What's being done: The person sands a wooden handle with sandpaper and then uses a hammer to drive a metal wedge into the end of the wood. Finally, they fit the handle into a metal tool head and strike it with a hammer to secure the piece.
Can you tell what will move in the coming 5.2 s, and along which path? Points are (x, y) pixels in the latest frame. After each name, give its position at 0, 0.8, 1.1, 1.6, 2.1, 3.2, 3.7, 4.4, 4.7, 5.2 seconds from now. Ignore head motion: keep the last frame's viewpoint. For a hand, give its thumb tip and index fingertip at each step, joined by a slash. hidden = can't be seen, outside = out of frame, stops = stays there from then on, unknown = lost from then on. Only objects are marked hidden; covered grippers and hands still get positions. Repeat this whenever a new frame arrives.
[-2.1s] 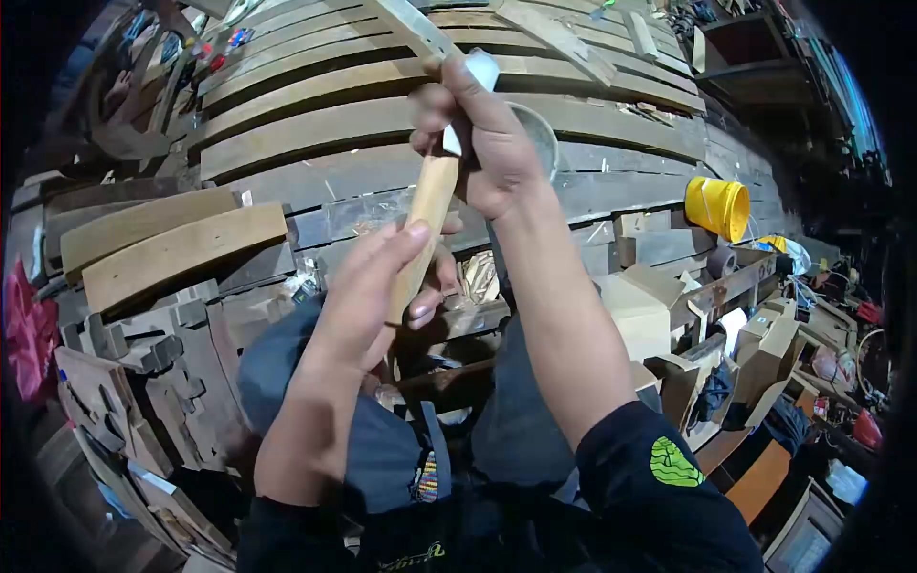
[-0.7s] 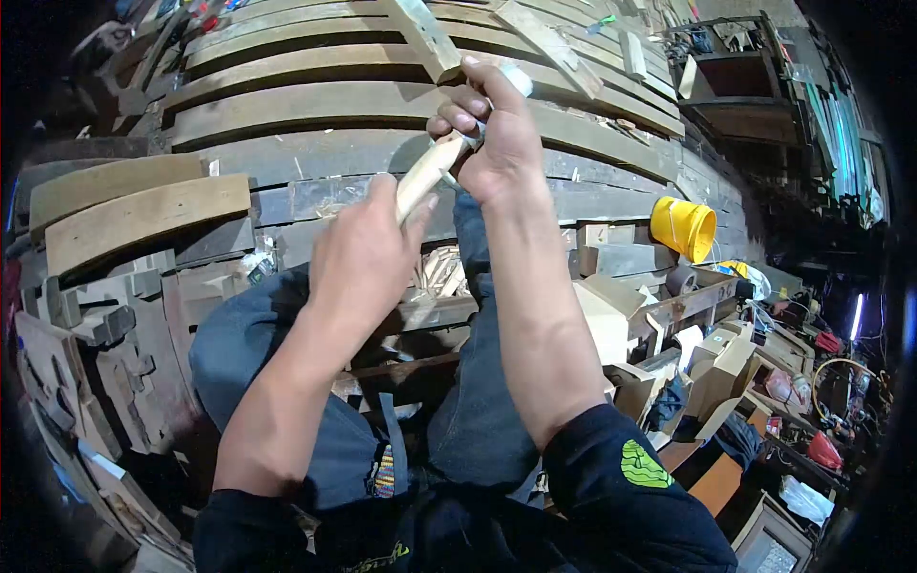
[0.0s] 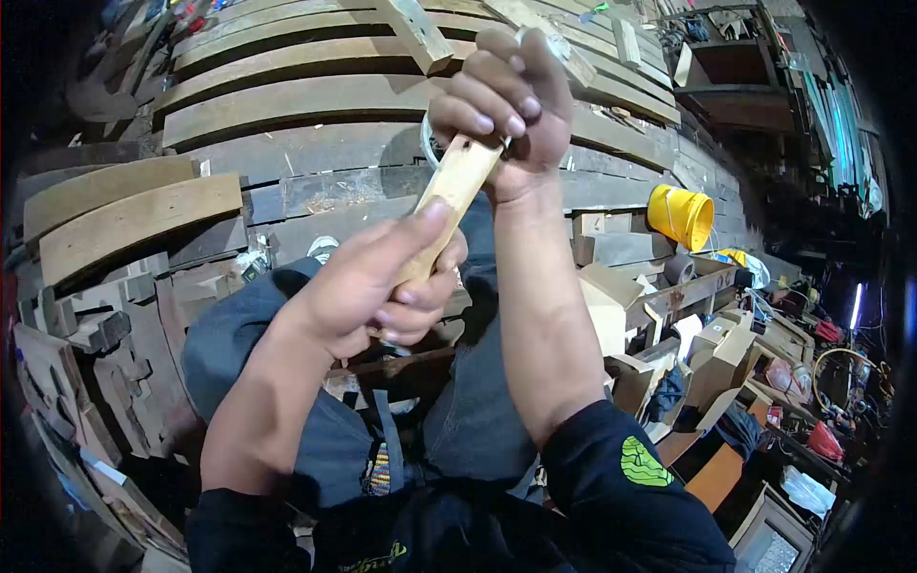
light wooden handle: (444, 208) (383, 183) (422, 145) (418, 168) (419, 213) (515, 550) (426, 557) (268, 536) (249, 503) (282, 511)
curled piece of sandpaper: (509, 107) (555, 104) (534, 88) (466, 106) (638, 214) (633, 461) (570, 529) (274, 475) (256, 482) (269, 485)
left hand: (442, 201)/(435, 254) (393, 211)/(358, 224) (421, 183)/(382, 195) (414, 210)/(387, 206) (420, 260)/(384, 235) (501, 560)/(495, 543) (419, 561)/(418, 545) (287, 541)/(290, 534) (270, 514)/(269, 504) (299, 532)/(292, 522)
right hand: (522, 33)/(519, 69) (590, 85)/(568, 84) (573, 72)/(526, 64) (492, 67)/(430, 66) (605, 226)/(652, 194) (662, 463)/(653, 446) (601, 539)/(594, 517) (259, 477)/(254, 465) (244, 466)/(225, 488) (242, 494)/(246, 490)

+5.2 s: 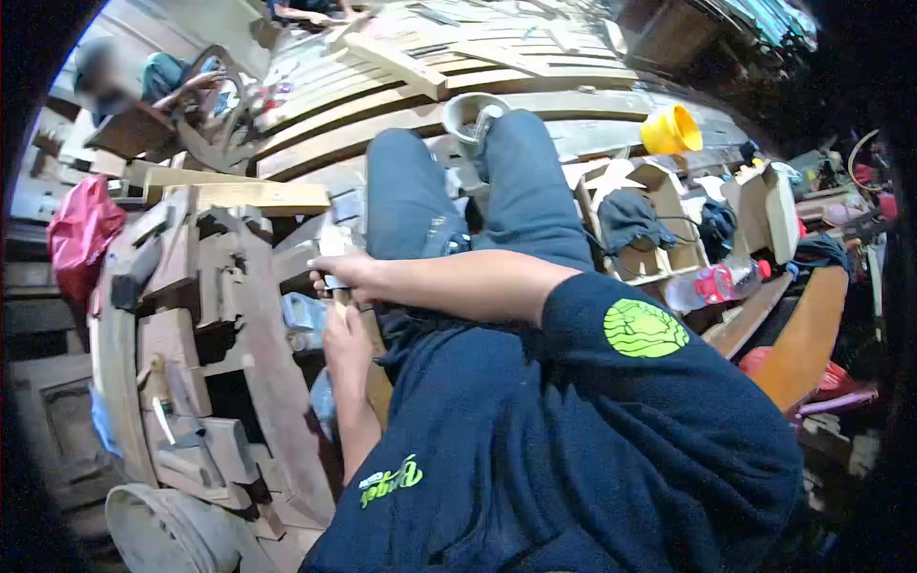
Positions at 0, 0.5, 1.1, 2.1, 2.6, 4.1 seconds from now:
light wooden handle: (340, 291) (322, 298) (334, 308) (335, 301) (342, 294) (480, 147)
curled piece of sandpaper: (335, 258) (317, 262) (327, 265) (334, 261) (332, 234) (495, 128)
left hand: (350, 302)/(346, 313) (337, 315)/(338, 323) (329, 314)/(349, 321) (341, 306)/(343, 312) (319, 311)/(326, 306) (416, 179)/(385, 164)
right hand: (307, 263)/(311, 267) (286, 272)/(297, 276) (300, 273)/(313, 275) (305, 265)/(317, 267) (304, 240)/(315, 244) (486, 105)/(494, 120)

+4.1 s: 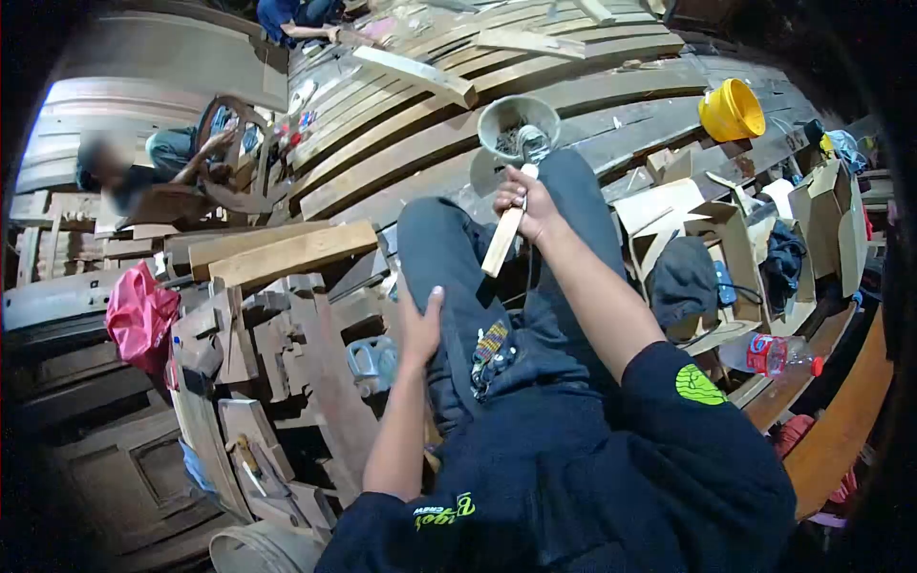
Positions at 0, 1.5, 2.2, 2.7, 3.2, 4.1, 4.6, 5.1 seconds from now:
curled piece of sandpaper: (524, 193) (518, 181) (524, 161) (501, 183) (501, 191) (512, 182) (512, 180) (506, 173)
left hand: (438, 287)/(406, 266) (397, 400)/(415, 388) (514, 241)/(493, 227) (505, 232)/(496, 235) (499, 239)/(486, 249) (509, 233)/(511, 256) (507, 231)/(504, 252) (501, 226)/(510, 248)
right hand: (509, 164)/(522, 183) (505, 157)/(512, 169) (501, 153)/(509, 161) (483, 177)/(491, 185) (479, 188)/(487, 197) (492, 175)/(503, 185) (493, 179)/(503, 184) (493, 171)/(502, 178)

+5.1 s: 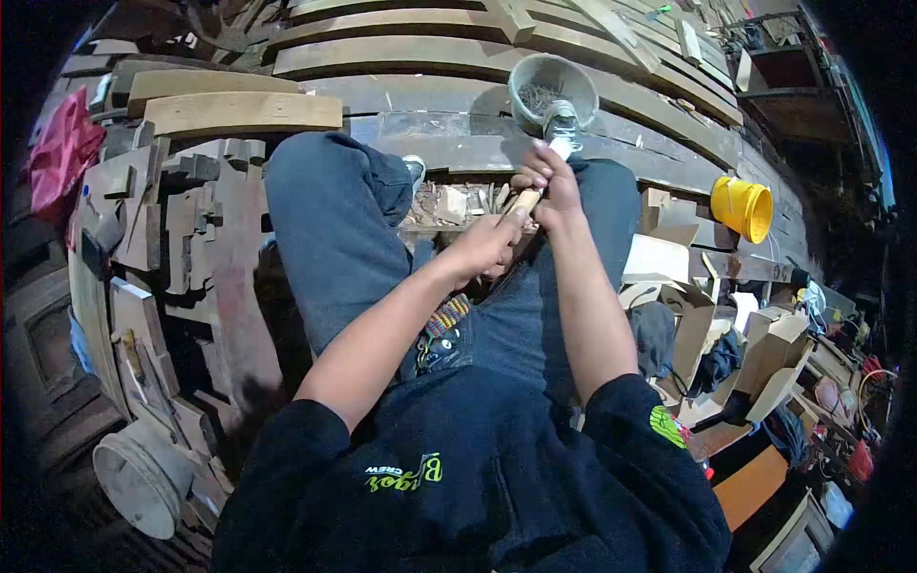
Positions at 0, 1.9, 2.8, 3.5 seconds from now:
light wooden handle: (521, 208) (509, 206) (510, 206) (505, 244)
left hand: (518, 210)/(513, 236) (514, 217)/(488, 218) (517, 217)/(491, 224) (478, 243)/(489, 292)
right hand: (541, 144)/(546, 159) (526, 143)/(537, 157) (525, 147)/(535, 157) (571, 137)/(565, 144)

